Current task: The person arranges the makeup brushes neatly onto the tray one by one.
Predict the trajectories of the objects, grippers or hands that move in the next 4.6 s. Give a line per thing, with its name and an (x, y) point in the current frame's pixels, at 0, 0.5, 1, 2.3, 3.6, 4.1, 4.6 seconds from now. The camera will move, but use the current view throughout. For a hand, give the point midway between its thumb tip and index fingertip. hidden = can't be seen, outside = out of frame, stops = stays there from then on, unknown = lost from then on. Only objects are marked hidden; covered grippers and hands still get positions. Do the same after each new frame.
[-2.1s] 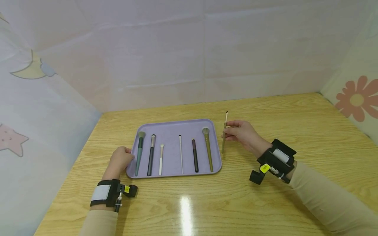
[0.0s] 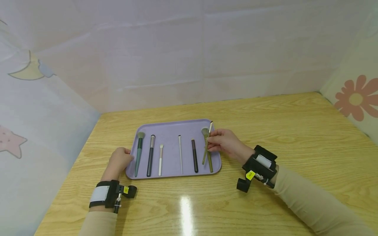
thin olive makeup brush: (207, 143) (203, 144) (197, 146) (189, 150) (179, 151) (176, 152) (175, 153)
right hand: (212, 139) (208, 141) (202, 143) (194, 145) (182, 147) (180, 147) (178, 149)

